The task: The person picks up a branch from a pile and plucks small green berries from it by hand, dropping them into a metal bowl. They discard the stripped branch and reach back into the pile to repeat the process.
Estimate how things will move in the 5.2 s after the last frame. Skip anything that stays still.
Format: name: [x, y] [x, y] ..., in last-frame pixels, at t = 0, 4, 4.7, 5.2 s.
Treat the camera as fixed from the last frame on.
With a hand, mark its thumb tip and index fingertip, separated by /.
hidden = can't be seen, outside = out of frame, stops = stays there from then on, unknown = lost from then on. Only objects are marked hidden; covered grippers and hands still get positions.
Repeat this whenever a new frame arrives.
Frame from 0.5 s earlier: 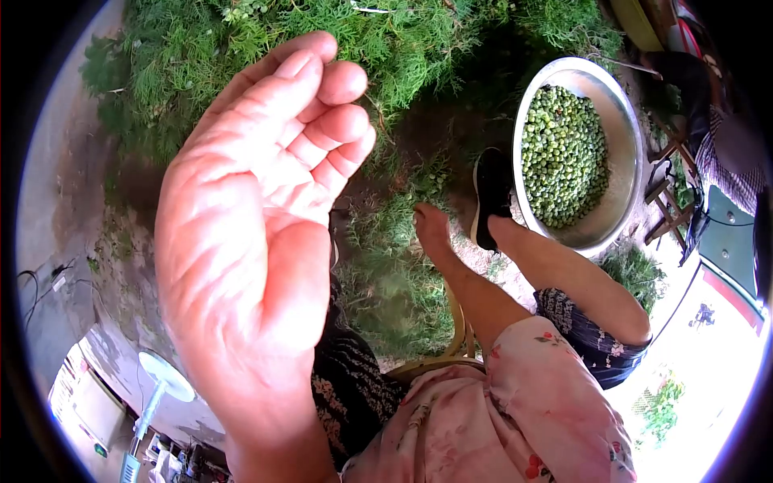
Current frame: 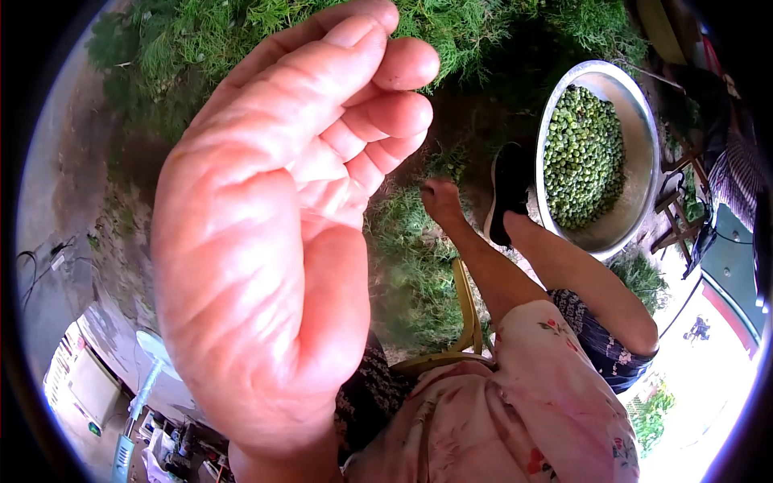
small cypress twig with berries: hidden [415, 236] [448, 228] [461, 253]
right hand: [422, 196]/[421, 188] [410, 226]/[416, 233] [438, 225]/[417, 214] [558, 158]/[533, 163]

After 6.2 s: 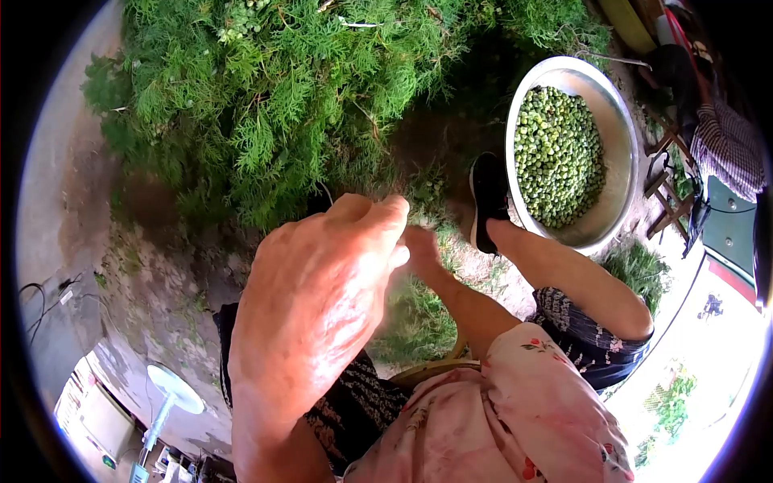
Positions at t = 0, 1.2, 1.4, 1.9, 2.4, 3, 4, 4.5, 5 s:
small cypress twig with berries: hidden [385, 190] [399, 209] [443, 195] hidden hidden hidden hidden hidden
leafy cypress sprig with berry cluster: hidden hidden hidden hidden hidden hidden [430, 138] [329, 63] [200, 70]
left hand: [392, 250]/[389, 204] [374, 228]/[350, 234] [372, 245]/[355, 258] [451, 226]/[401, 209] [420, 280]/[401, 273] [350, 255]/[357, 255] [320, 168]/[323, 130] [429, 200]/[418, 162] [302, 176]/[268, 130]
right hand: [406, 237]/[401, 234] [385, 201]/[392, 177] [430, 186]/[427, 166] [459, 194]/[466, 163] [575, 146]/[560, 136] [406, 239]/[403, 229] [457, 131]/[453, 119] [539, 127]/[523, 109] [529, 146]/[545, 65]

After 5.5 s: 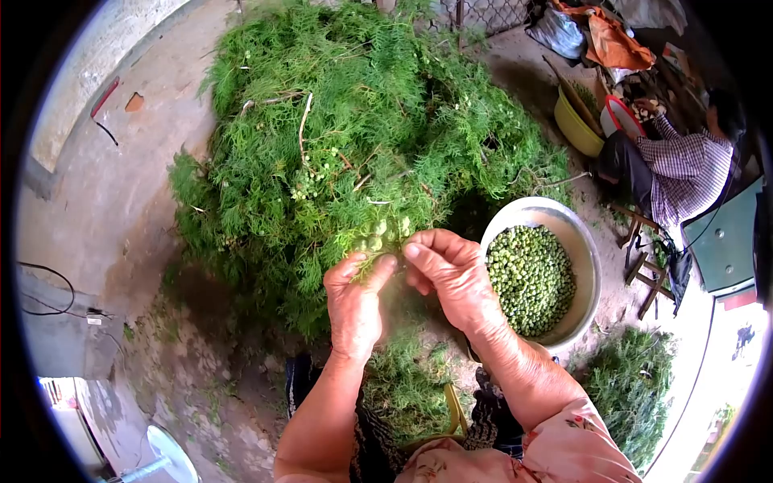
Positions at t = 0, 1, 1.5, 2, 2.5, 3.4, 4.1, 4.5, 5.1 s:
leafy cypress sprig with berry cluster: [377, 238] [402, 243] [409, 246] [410, 247] [400, 243] [410, 244] [410, 256] [408, 255] [402, 254]
left hand: [389, 260]/[371, 249] [421, 260]/[416, 247] [419, 263]/[417, 247] [413, 262]/[421, 247] [409, 255]/[409, 241] [420, 267]/[418, 253] [422, 272]/[426, 265] [415, 274]/[417, 268] [432, 262]/[421, 278]
right hand: [412, 246]/[411, 246] [436, 235]/[434, 232] [450, 225]/[439, 231] [443, 234]/[431, 247] [436, 244]/[429, 246] [453, 231]/[442, 240] [472, 219]/[457, 229] [448, 246]/[433, 247] [423, 260]/[427, 244]

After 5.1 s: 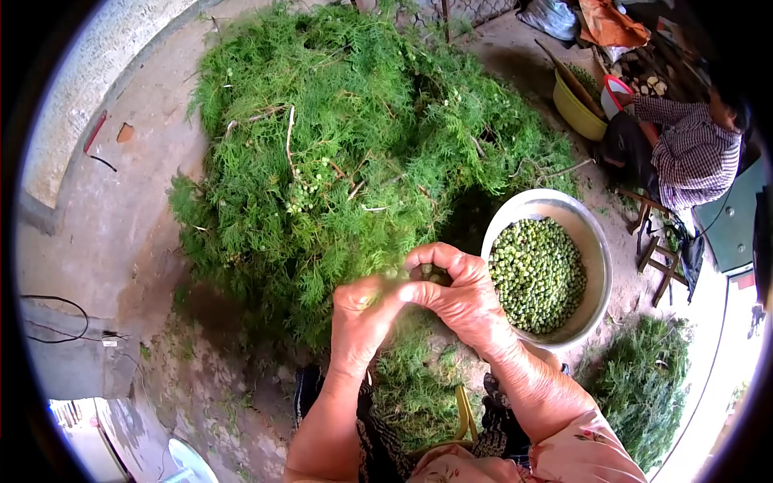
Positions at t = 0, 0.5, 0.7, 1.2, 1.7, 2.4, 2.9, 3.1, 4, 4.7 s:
leafy cypress sprig with berry cluster: [380, 278] [385, 272] [388, 274] [387, 278] [397, 286] [387, 284] [389, 278] [399, 288] hidden hidden
handful of green berries: [432, 274] [432, 268] [428, 276] [431, 285] [436, 296] [434, 273] [472, 265] [523, 247] hidden hidden
left hand: [413, 284]/[404, 300] [406, 286]/[403, 294] [409, 288]/[404, 289] [404, 292]/[399, 290] [410, 306]/[416, 302] [404, 293]/[408, 297] [402, 281]/[406, 281] [408, 291]/[409, 286] [407, 368]/[417, 343] [373, 351]/[377, 335]
right hand: [402, 284]/[407, 265] [411, 277]/[408, 265] [399, 287]/[403, 269] [417, 266]/[410, 267] [429, 261]/[417, 265] [415, 279]/[407, 270] [472, 238]/[465, 235] [518, 224]/[514, 218] [550, 227]/[545, 222] [451, 315]/[449, 310]

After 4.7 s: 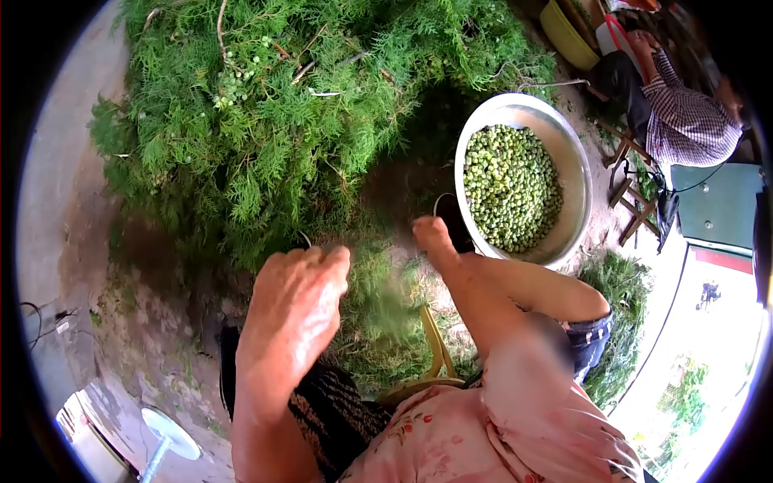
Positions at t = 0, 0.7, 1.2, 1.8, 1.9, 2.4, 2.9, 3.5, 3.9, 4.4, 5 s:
left hand: [331, 284]/[335, 259] [374, 279]/[378, 257] [409, 309]/[407, 285] [406, 309]/[400, 289] [412, 311]/[405, 294] [413, 309]/[405, 295] [407, 303]/[400, 288] [421, 311]/[409, 285] [408, 318]/[405, 294] [409, 308]/[405, 297] [415, 303]/[409, 285]
right hand: [414, 225]/[411, 219] [395, 226]/[395, 207] [417, 224]/[417, 220] [404, 221]/[406, 214] [408, 215]/[410, 208] [410, 208]/[410, 201] [408, 215]/[409, 210] [406, 224]/[408, 217] [452, 181]/[457, 164] [394, 193]/[411, 179] [378, 248]/[380, 244]

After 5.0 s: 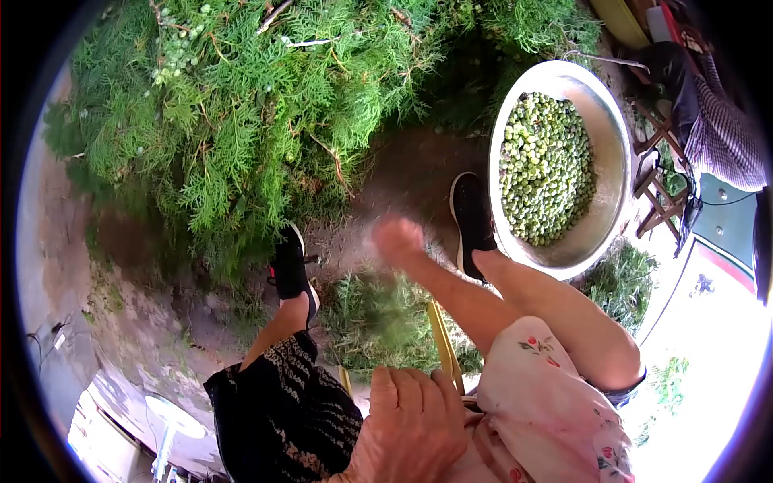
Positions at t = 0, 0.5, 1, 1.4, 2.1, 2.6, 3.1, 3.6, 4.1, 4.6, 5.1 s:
small heap of stripped cypress clippings: [386, 320] [376, 324] [376, 324] [376, 324] [376, 324] [376, 324] [384, 373] [405, 355] stops
left hand: [444, 405]/[438, 380] [452, 404]/[446, 371] [432, 412]/[423, 406] [417, 417]/[408, 405] [428, 431]/[417, 419] [434, 433]/[423, 423] [428, 431]/[421, 416] [434, 406]/[427, 388] [425, 371]/[418, 352] [435, 378]/[429, 358] [436, 402]/[431, 380]
right hand: [382, 241]/[385, 234] [408, 196]/[405, 183] [517, 165]/[528, 154] [332, 230]/[325, 222] [498, 173]/[509, 160] [391, 251]/[400, 229] [393, 375]/[389, 365] [405, 157]/[425, 136] [448, 94]/[477, 70] [416, 166]/[420, 160] [362, 240]/[368, 235]

